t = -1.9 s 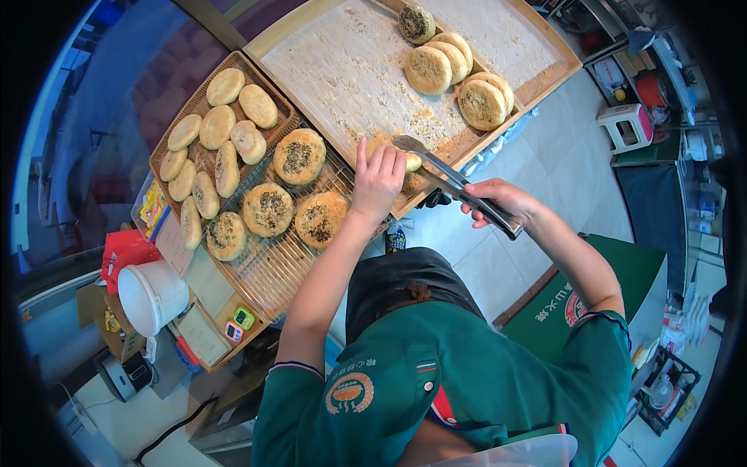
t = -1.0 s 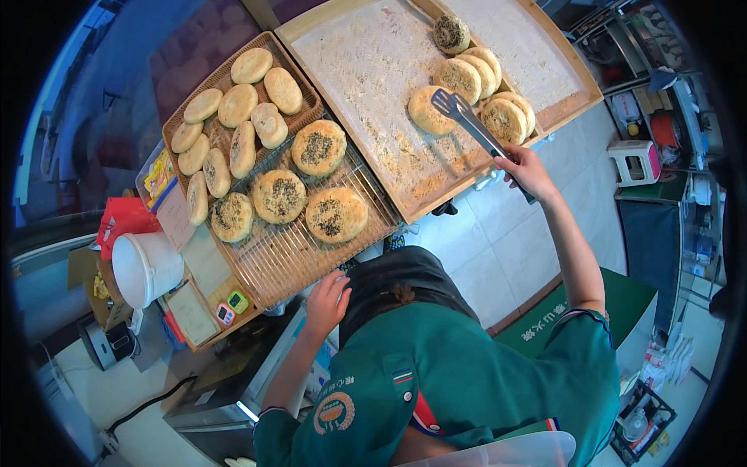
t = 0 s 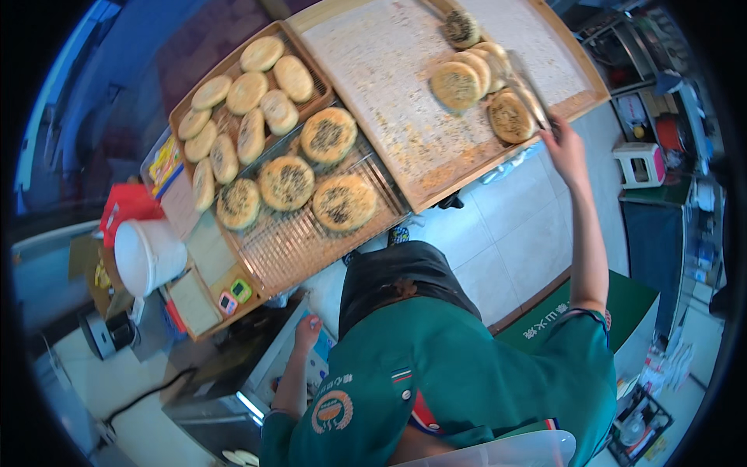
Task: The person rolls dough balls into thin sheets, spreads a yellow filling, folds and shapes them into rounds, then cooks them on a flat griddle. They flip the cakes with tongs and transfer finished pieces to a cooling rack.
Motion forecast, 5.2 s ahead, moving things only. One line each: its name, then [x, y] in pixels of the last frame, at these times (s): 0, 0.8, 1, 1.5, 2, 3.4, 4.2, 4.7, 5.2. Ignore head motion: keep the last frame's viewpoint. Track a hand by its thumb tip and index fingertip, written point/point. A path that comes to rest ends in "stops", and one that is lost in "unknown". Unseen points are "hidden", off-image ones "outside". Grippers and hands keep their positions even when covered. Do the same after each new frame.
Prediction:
metal tongs: [531, 96] [387, 215] [392, 209] [422, 99] [373, 133] [392, 94] [333, 196] [415, 105] [353, 216]
round dark-speckled cake: [344, 202] [344, 194] [351, 186] [387, 69] [342, 72] stops
round dark-speckled cake: [328, 134] [328, 134] [328, 134] [328, 134] [328, 134] [367, 62] [366, 77] stops
round dark-speckled cake: [286, 183] [286, 183] [286, 183] [286, 183] [286, 183] [286, 183] [282, 165] [389, 57] [386, 66]
left hand: [322, 322]/[317, 319] [317, 327]/[313, 326] [322, 328]/[319, 328] [319, 335]/[318, 335] [320, 339]/[320, 339] [324, 338]/[323, 337] [315, 333]/[314, 333] [325, 339]/[324, 339] [326, 344]/[325, 345]
right hand: [540, 129]/[547, 118] [407, 233]/[398, 225] [415, 232]/[406, 222] [434, 120]/[428, 122] [394, 143]/[381, 153] [397, 88]/[378, 100] [352, 211]/[346, 213] [423, 110]/[410, 119] [374, 225]/[374, 230]

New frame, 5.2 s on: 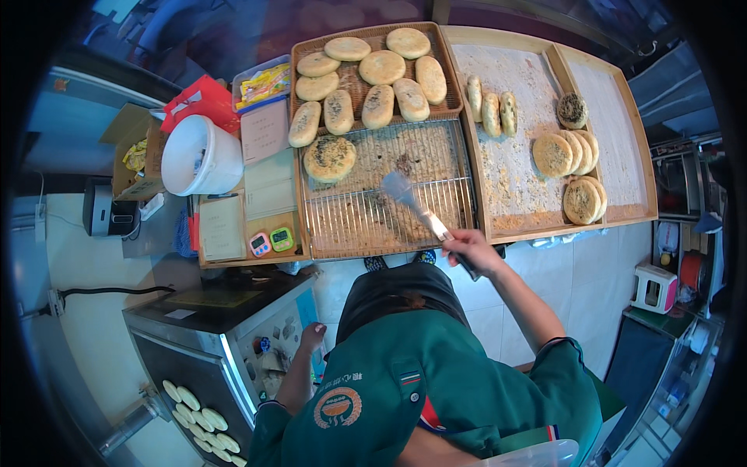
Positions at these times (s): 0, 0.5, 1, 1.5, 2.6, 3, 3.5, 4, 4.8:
metal tongs: [430, 222] [378, 200] [515, 196] [493, 217] [391, 182] [360, 197] [354, 191] [367, 200] [365, 195]
round dark-speckled cake: [330, 159] [336, 164] [516, 144] [494, 167] stops
left hand: [325, 326]/[322, 327] [317, 311]/[316, 313] [317, 296]/[316, 294] [322, 308]/[319, 306] [322, 300]/[319, 302] [321, 304]/[319, 306] [317, 301]/[317, 303] [341, 337]/[339, 341] [370, 374]/[372, 379]
right hand: [445, 238]/[441, 242] [390, 219]/[385, 222] [521, 211]/[500, 201] [502, 228]/[477, 224] [438, 213]/[442, 146] [381, 234]/[394, 192] [372, 218]/[382, 189] [403, 255]/[398, 225] [645, 179]/[685, 142]

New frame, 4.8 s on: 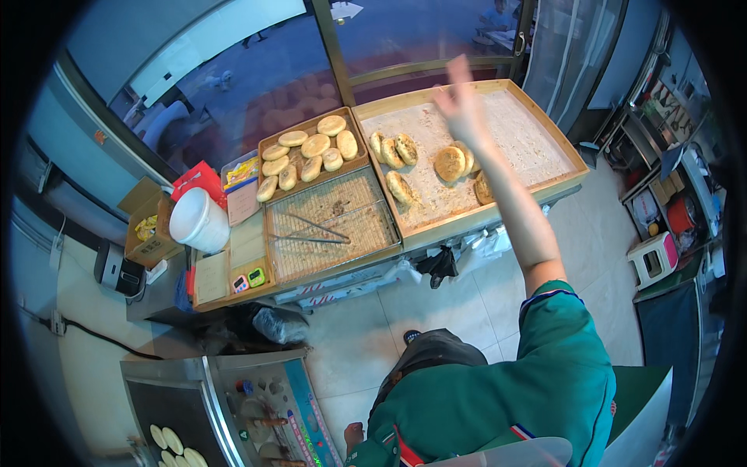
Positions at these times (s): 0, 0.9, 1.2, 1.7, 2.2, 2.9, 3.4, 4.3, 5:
left hand: [361, 423]/[364, 429] [380, 466]/[383, 466] outside [393, 462]/[386, 463] [369, 454]/[363, 453] outside outside outside outside
right hand: [428, 97]/[446, 58] [371, 376]/[343, 359] [422, 376]/[412, 363] [372, 373]/[360, 360] [398, 354]/[382, 337] [367, 428]/[361, 416] [337, 385]/[332, 373] [283, 347]/[276, 336] [212, 466]/[199, 464]

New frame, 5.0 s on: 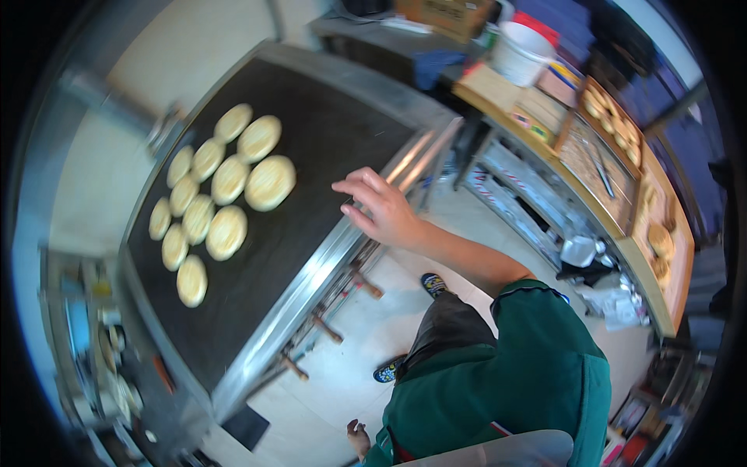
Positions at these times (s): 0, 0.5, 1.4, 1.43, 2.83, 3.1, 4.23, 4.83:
left hand: [359, 423]/[356, 420] [361, 461]/[358, 459] outside outside [146, 431]/[144, 427] [159, 438]/[150, 431] [154, 435]/[147, 429] [161, 446]/[150, 437]
right hand: [352, 210]/[343, 190] [219, 437]/[205, 434] [173, 424]/[160, 413] [173, 421]/[160, 409] [161, 439]/[153, 429] [156, 438]/[147, 431] [155, 431]/[148, 423] [155, 435]/[154, 432]

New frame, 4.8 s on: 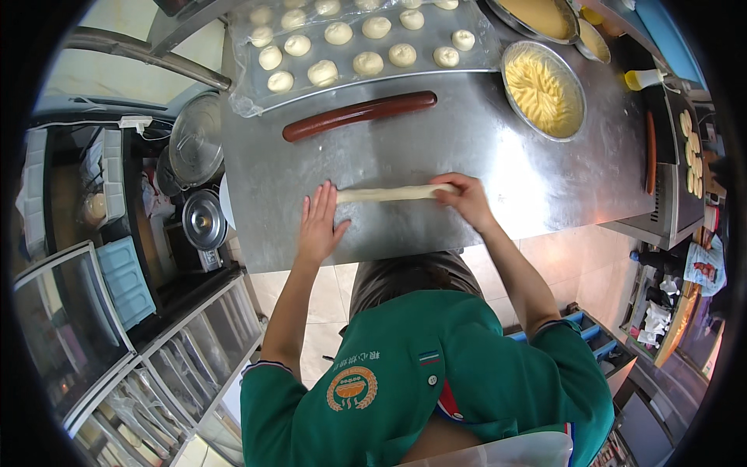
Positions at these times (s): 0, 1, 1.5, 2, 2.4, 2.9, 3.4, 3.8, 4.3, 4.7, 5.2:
piece of white dough: [389, 194] [407, 187] [398, 188] [416, 182] [407, 196] stops
dark red-brown rolling pin: [360, 112] [360, 112] [360, 112] [378, 160] [386, 229] [367, 193] [370, 173] [360, 212] [405, 224] [458, 175] [457, 174]
left hand: [346, 222]/[330, 186] [497, 220]/[499, 177] [385, 218]/[371, 176] [331, 221]/[321, 193] [349, 240]/[351, 216] [342, 203]/[330, 174] [341, 191]/[342, 159] [335, 205]/[312, 173] [361, 236]/[371, 216] [429, 155]/[426, 126] [436, 161]/[420, 128]
right hand: [435, 194]/[431, 184] [502, 183]/[505, 178] [474, 165]/[468, 160] [403, 172]/[397, 155] [437, 234]/[430, 208] [391, 199]/[404, 163] [395, 186]/[391, 156] [374, 205]/[392, 158] [448, 226]/[433, 206] [482, 172]/[490, 138] [487, 166]/[498, 131]

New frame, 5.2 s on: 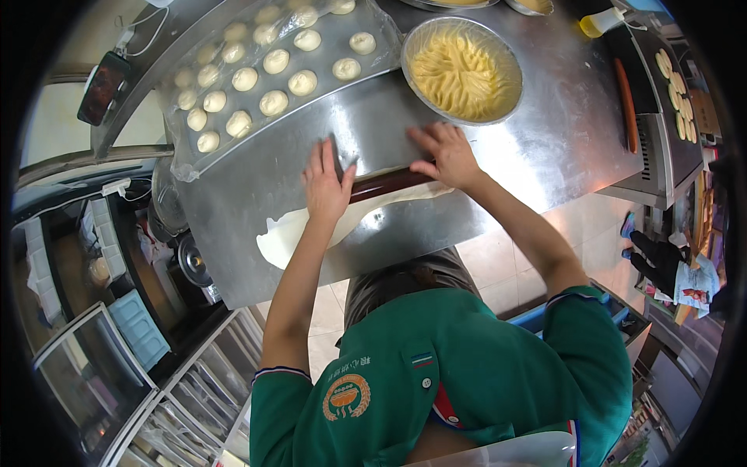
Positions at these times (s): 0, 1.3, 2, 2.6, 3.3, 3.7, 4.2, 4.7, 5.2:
piece of white dough: [356, 210] [356, 210] [373, 201] [334, 208] [404, 183] [400, 185] [371, 197] [376, 198] [387, 193]
dark red-brown rolling pin: [383, 183] [324, 251] [297, 160] [282, 133] stops
left hand: [360, 175]/[335, 147] [285, 255]/[258, 231] [323, 181]/[306, 149] [385, 215]/[368, 180] [491, 192]/[490, 154] [343, 209]/[316, 179] [282, 255]/[257, 236] [270, 259]/[253, 241] [377, 250]/[346, 209]
right hand: [415, 167]/[421, 126] [308, 259]/[291, 246] [455, 175]/[465, 167] [408, 182]/[408, 181] [553, 151]/[554, 151] [468, 115]/[475, 106] [342, 189]/[336, 165] [300, 286]/[271, 258] [433, 118]/[439, 99]

